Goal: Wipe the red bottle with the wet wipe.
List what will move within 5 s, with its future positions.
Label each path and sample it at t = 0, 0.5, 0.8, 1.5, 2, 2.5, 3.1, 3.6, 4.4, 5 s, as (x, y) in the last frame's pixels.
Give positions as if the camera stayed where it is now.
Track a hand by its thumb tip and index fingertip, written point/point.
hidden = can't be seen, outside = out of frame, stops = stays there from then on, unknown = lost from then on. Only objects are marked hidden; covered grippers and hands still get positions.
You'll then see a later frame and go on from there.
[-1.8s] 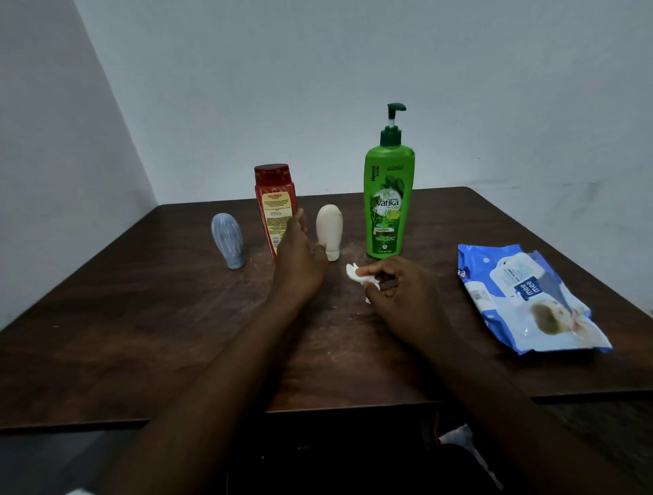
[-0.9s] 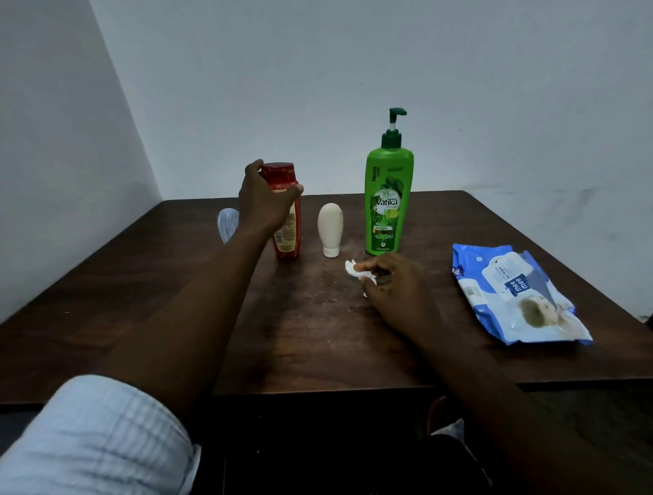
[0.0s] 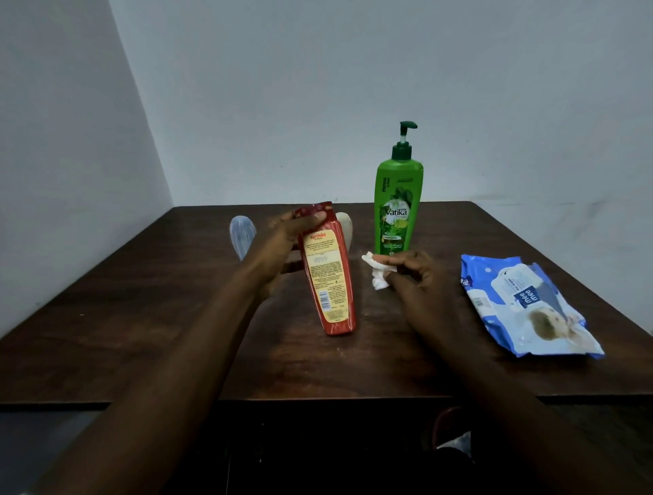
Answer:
red shampoo bottle: (328, 270) (331, 272) (336, 273) (332, 274) (334, 273) (341, 278) (335, 283) (338, 283) (333, 280) (332, 282)
crumpled white wet wipe: (377, 269) (350, 230) (343, 226) (351, 314) (354, 312) (329, 227) (311, 251) (317, 245) (336, 342) (338, 335)
left hand: (320, 214)/(322, 219) (318, 221)/(338, 224) (310, 224)/(332, 226) (308, 227)/(336, 231) (310, 227)/(329, 224) (312, 231)/(326, 216) (312, 235)/(323, 215) (316, 235)/(325, 219) (312, 235)/(326, 221) (310, 236)/(323, 223)
right hand: (388, 271)/(376, 254) (361, 237)/(357, 219) (354, 225)/(345, 212) (366, 321)/(351, 310) (363, 317)/(351, 302) (338, 227)/(330, 216) (324, 249)/(309, 243) (329, 246)/(315, 238) (350, 360)/(331, 344) (345, 339)/(335, 330)

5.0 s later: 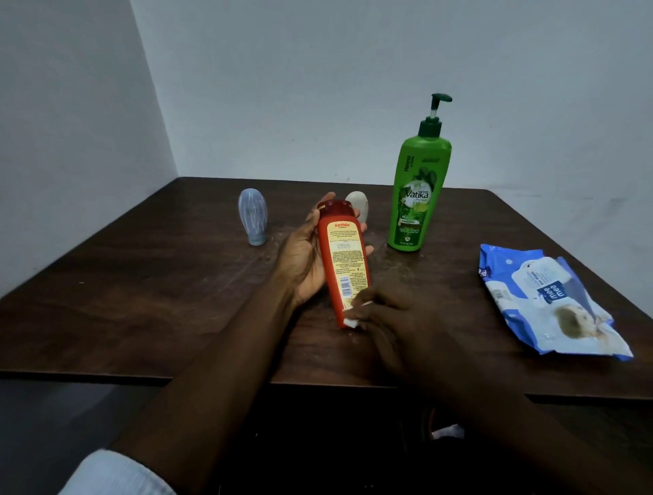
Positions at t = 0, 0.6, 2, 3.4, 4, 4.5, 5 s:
crumpled white wet wipe: (352, 320) (330, 254) (348, 202) (365, 329) (345, 217) (351, 287) (360, 325)
left hand: (325, 214)/(339, 202) (326, 211)/(340, 194) (330, 205)/(340, 184) (323, 211)/(342, 208) (325, 209)/(345, 204) (330, 206)/(346, 198) (315, 202)/(343, 201)
right hand: (359, 325)/(349, 315) (345, 253)/(331, 246) (351, 202)/(342, 187) (378, 347)/(358, 327) (357, 216)/(342, 210) (369, 289)/(352, 281) (371, 327)/(352, 321)

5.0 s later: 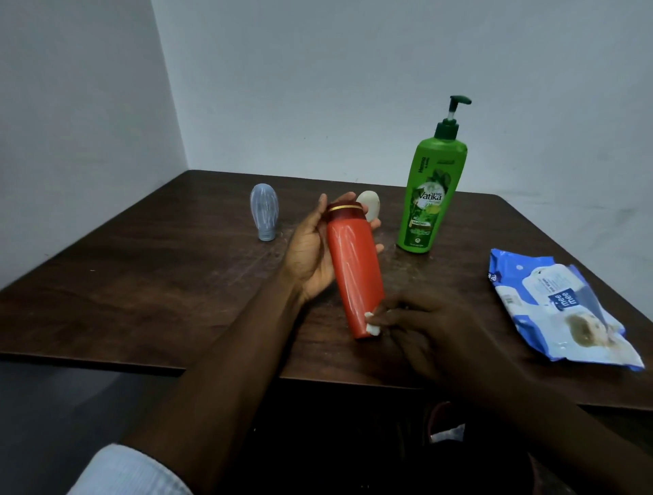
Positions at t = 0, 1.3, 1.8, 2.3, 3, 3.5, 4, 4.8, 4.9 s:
red shampoo bottle: (356, 269) (351, 272) (354, 276) (348, 278) (361, 291) (351, 266) (350, 270) (342, 278) (343, 276)
crumpled white wet wipe: (372, 325) (355, 337) (334, 222) (330, 280) (336, 258) (343, 322) (384, 324) (367, 324) (356, 328)
left hand: (330, 200)/(358, 200) (334, 203)/(360, 198) (336, 204)/(361, 204) (333, 202)/(356, 193) (346, 200)/(363, 184) (336, 197)/(355, 191) (332, 200)/(355, 197) (350, 212)/(343, 222) (350, 214)/(342, 223)
right hand: (384, 327)/(364, 320) (366, 349)/(351, 336) (347, 220)/(333, 215) (343, 274)/(330, 275) (338, 263)/(332, 252) (346, 320)/(336, 315) (393, 330)/(380, 321) (362, 334)/(361, 313) (354, 335)/(348, 318)

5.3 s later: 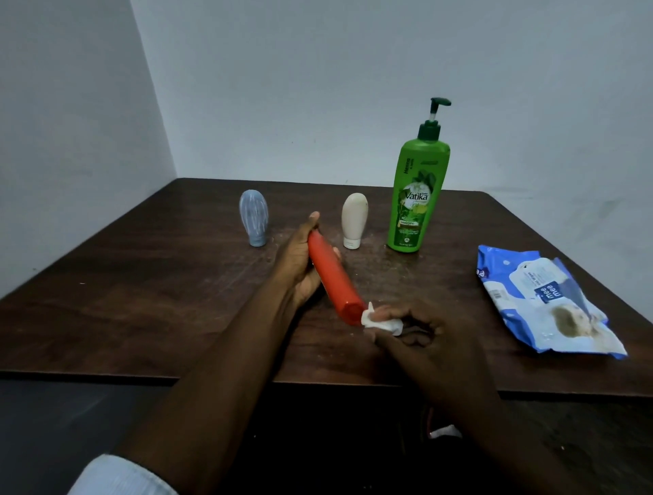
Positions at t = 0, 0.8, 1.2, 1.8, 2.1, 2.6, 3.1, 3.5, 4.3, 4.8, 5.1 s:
red shampoo bottle: (334, 276) (327, 264) (328, 265) (320, 257) (322, 260) (319, 263) (323, 263) (323, 262) (326, 264) (327, 267) (320, 268)
crumpled white wet wipe: (380, 322) (356, 305) (401, 259) (329, 292) (376, 300) (362, 292) (354, 299) (382, 295) (370, 310) (382, 296) (366, 297)
left hand: (327, 215)/(321, 229) (317, 223)/(317, 230) (313, 221)/(315, 228) (309, 221)/(312, 229) (306, 220)/(308, 228) (307, 219)/(311, 226) (306, 218)/(308, 226) (304, 216)/(307, 224) (304, 215)/(306, 223) (307, 210)/(307, 218) (305, 208)/(306, 218)
right hand: (371, 335)/(373, 319) (366, 317)/(358, 291) (388, 276)/(400, 249) (343, 301)/(337, 279) (383, 310)/(378, 287) (365, 305)/(371, 272) (359, 311)/(359, 287) (375, 301)/(382, 289) (368, 316)/(365, 299) (379, 309)/(385, 295) (361, 306)/(369, 299)

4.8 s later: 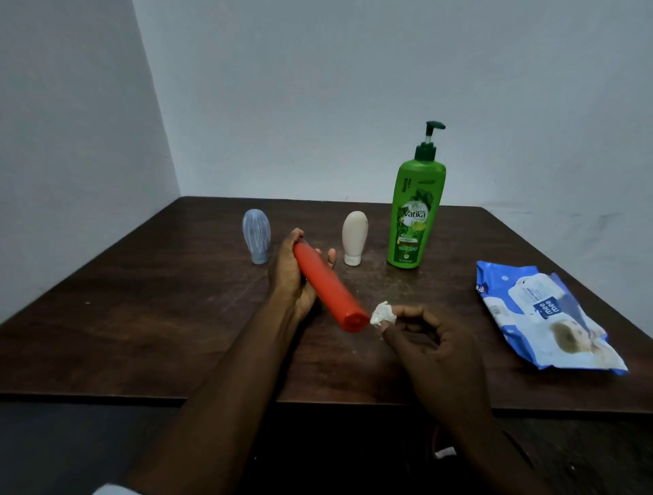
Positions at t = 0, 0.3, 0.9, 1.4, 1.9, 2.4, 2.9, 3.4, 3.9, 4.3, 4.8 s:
red shampoo bottle: (329, 285) (322, 286) (335, 284) (340, 271) (337, 277) (341, 277) (342, 275) (343, 277) (342, 277) (344, 274) (343, 271)
crumpled white wet wipe: (383, 314) (367, 315) (349, 286) (373, 217) (331, 242) (365, 211) (388, 208) (326, 217) (376, 213) (301, 244) (384, 192)
left hand: (309, 229)/(308, 236) (306, 228)/(307, 237) (330, 195)/(333, 203) (387, 284)/(355, 215) (358, 288)/(356, 255) (386, 292)/(369, 255) (387, 289)/(370, 250) (389, 288)/(368, 255) (386, 289)/(369, 253) (359, 288)/(351, 253) (381, 269)/(363, 237)
right hand: (381, 327)/(386, 314) (363, 324)/(370, 317) (347, 292)/(351, 280) (377, 222)/(379, 205) (343, 248)/(337, 224) (368, 206)/(361, 182) (385, 203)/(378, 193) (320, 211)/(309, 204) (370, 221)/(373, 201) (322, 251)/(302, 228) (399, 199)/(396, 184)

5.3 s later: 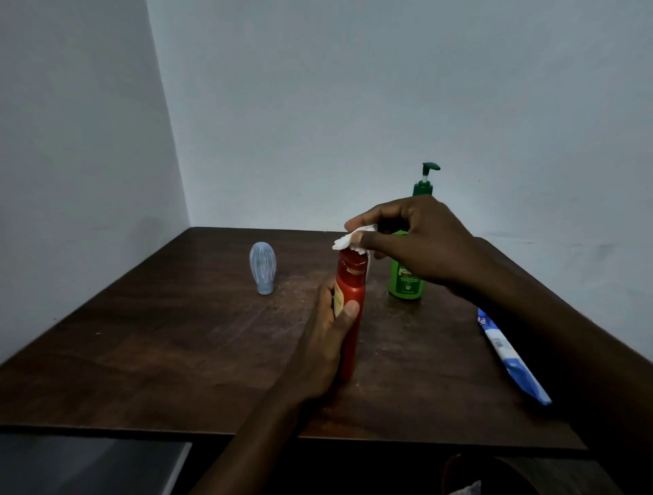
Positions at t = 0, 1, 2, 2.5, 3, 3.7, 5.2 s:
red shampoo bottle: (350, 306) (350, 312) (349, 313) (356, 312) (354, 312) (355, 313) (355, 321)
crumpled white wet wipe: (352, 240) (335, 264) (367, 271) (393, 279) (380, 255) (388, 264) (342, 264)
left hand: (361, 300)/(348, 273) (368, 306)/(351, 274) (371, 311)/(354, 285) (383, 319)/(355, 288) (378, 318)/(351, 288) (380, 320)/(354, 291) (378, 333)/(357, 286)
right hand: (351, 234)/(346, 226) (342, 256)/(330, 254) (367, 285)/(359, 265) (389, 284)/(391, 263) (374, 257)/(376, 241) (388, 260)/(392, 250) (342, 266)/(337, 258)

